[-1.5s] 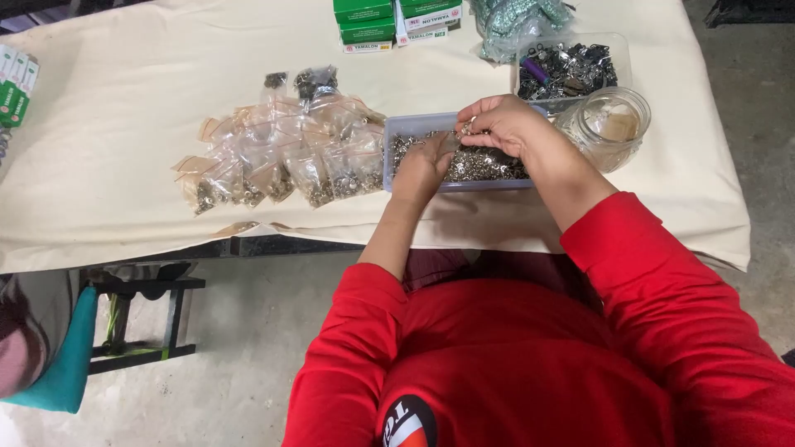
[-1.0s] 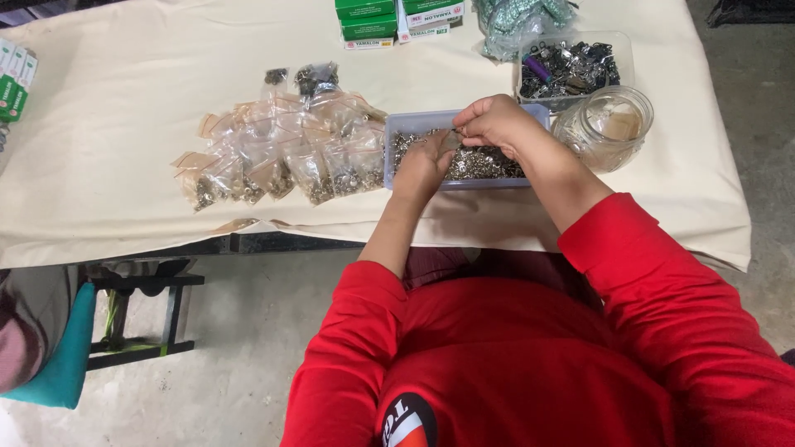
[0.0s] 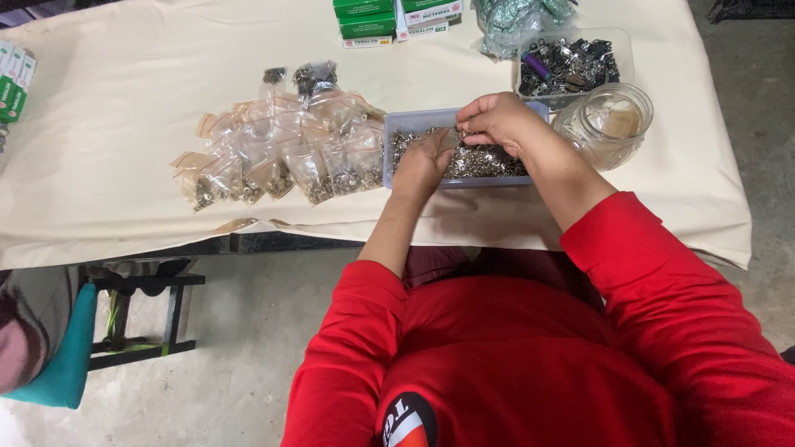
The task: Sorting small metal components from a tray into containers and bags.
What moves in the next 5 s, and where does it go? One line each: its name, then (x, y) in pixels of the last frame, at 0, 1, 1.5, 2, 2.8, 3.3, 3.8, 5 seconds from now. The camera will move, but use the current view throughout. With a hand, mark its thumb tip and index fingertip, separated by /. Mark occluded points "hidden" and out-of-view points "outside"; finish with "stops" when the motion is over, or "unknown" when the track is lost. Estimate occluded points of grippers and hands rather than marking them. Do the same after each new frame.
handful of silver snap fasteners: (465, 132) (475, 129) (460, 128) (479, 125) (456, 129) (471, 123) (457, 132) (479, 124)

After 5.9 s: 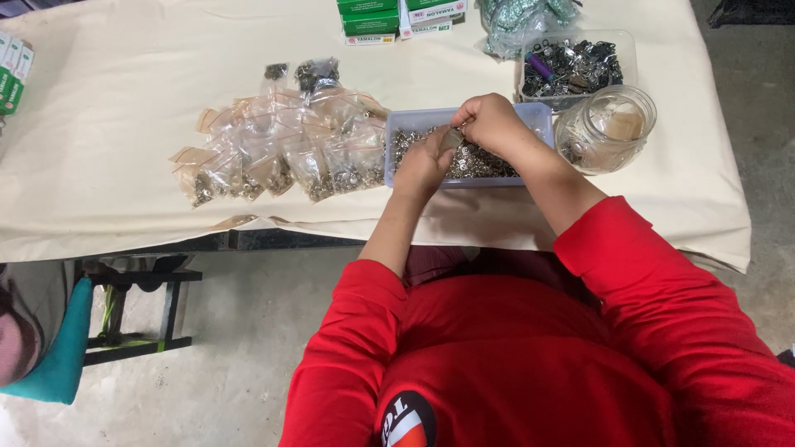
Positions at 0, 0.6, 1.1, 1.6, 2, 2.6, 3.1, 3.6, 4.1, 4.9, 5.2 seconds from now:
small amber-tinted zip bag: (450, 140) (452, 140) (450, 139) (451, 138) (449, 141) (452, 140) (448, 140) (447, 140) (450, 141) (436, 123) (443, 119)
handful of silver snap fasteners: hidden hidden hidden hidden hidden (474, 126) (466, 126) (455, 132) hidden hidden hidden
left hand: (454, 153)/(448, 127) (455, 152)/(447, 127) (451, 151)/(444, 125) (452, 151)/(447, 126) (451, 152)/(445, 127) (452, 152)/(446, 128) (452, 152)/(447, 128) (451, 152)/(446, 128) (452, 153)/(447, 129) (444, 144)/(424, 108) (454, 142)/(456, 129)
right hand: (468, 133)/(453, 125) (469, 87)/(457, 97) (485, 78)/(466, 78) (471, 116)/(464, 109) (483, 165)/(477, 157) (472, 123)/(470, 114) (466, 122)/(462, 114) (462, 131)/(454, 123) (463, 125)/(454, 123) (450, 115)/(451, 116) (456, 94)/(465, 62)

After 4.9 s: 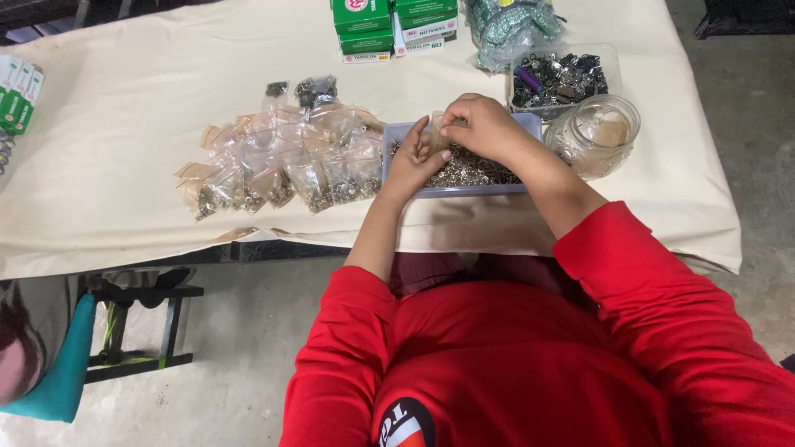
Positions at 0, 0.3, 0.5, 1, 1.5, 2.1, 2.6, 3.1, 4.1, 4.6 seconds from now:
small amber-tinted zip bag: (434, 137) (439, 132) (444, 139) (391, 151) (273, 182) (279, 184) (280, 190) (272, 191) (272, 187) (282, 188)
small clear zip bag: hidden hidden hidden hidden hidden hidden hidden hidden (634, 92) (487, 198)
left hand: (441, 156)/(421, 123) (450, 154)/(453, 141) (457, 164)/(457, 150) (407, 157)/(407, 148) (281, 206)/(278, 207) (286, 199)/(275, 186) (281, 205)/(272, 203) (277, 206)/(236, 195) (272, 203)/(227, 203) (410, 192)/(411, 162)
right hand: (446, 128)/(447, 130) (451, 108)/(459, 78) (456, 138)/(455, 136) (473, 162)/(468, 144) (539, 196)/(531, 185) (570, 205)/(560, 189) (617, 135)/(587, 135) (582, 158)/(574, 150) (654, 92)/(646, 93) (498, 192)/(490, 196)

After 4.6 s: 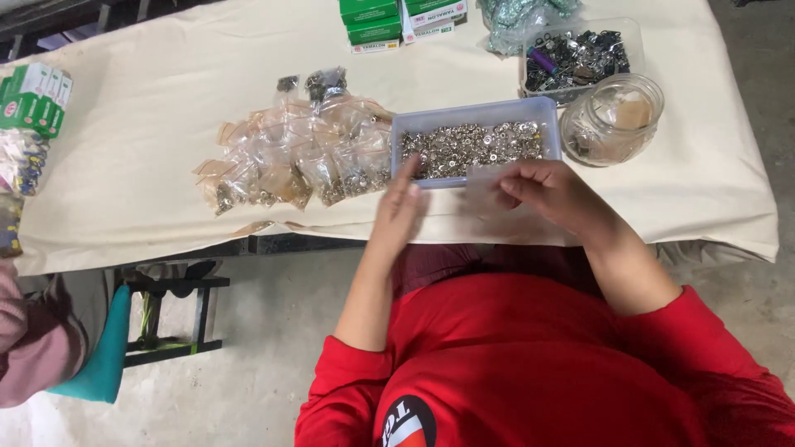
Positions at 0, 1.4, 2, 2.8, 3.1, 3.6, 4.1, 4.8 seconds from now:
small clear zip bag: (493, 190) (481, 221) (485, 248) (464, 248) (426, 233) (400, 151) (439, 141) (447, 140)
left hand: (414, 185)/(415, 155) (485, 214)/(483, 208) (486, 252)/(500, 245) (477, 265)/(483, 246) (441, 223)/(445, 217) (411, 140)/(411, 129) (455, 142)/(441, 122) (469, 144)/(452, 114)
right hand: (504, 183)/(496, 187) (475, 220)/(486, 213) (473, 259)/(469, 240) (475, 264)/(479, 260) (474, 171)/(456, 181) (449, 144)/(474, 178) (486, 170)/(483, 139) (499, 133)/(494, 122)

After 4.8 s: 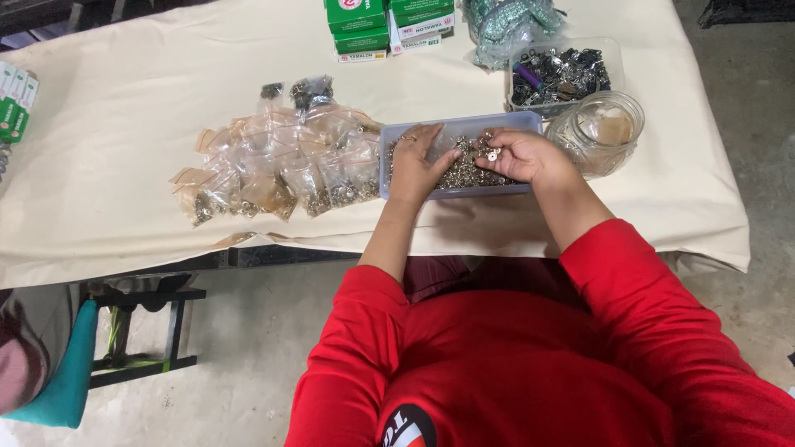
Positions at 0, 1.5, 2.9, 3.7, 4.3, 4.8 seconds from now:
handful of silver snap fasteners: (489, 150) (476, 130) (479, 129) (475, 130) (480, 130) (466, 129)
left hand: (460, 154)/(442, 124) (459, 163)/(448, 137) stops
right hand: (488, 143)/(482, 133) (470, 129)/(463, 118) (473, 122)/(464, 113) (480, 133)/(468, 117) (479, 126)/(469, 111) (465, 136)/(454, 122)

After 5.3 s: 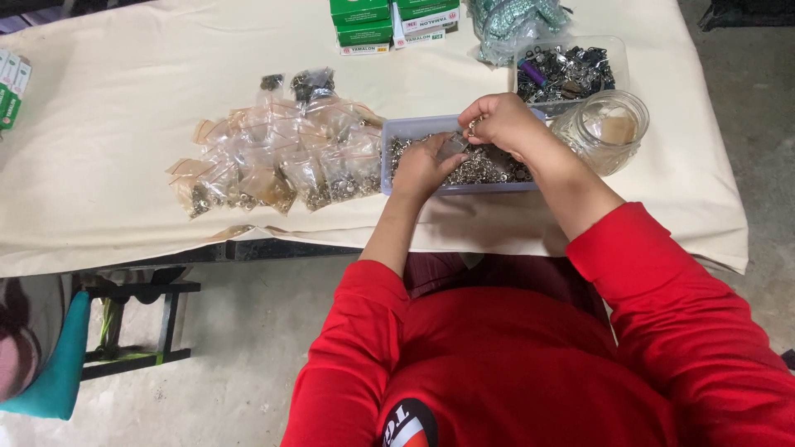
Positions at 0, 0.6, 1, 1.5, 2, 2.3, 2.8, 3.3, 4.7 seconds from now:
right hand: (476, 133)/(462, 121) (474, 135)/(461, 122) (468, 137)/(458, 125) (475, 128)/(465, 118) (474, 126)/(466, 115) (471, 133)/(458, 122) (472, 104)/(461, 108) (485, 78)/(454, 85) (479, 135)/(471, 123)

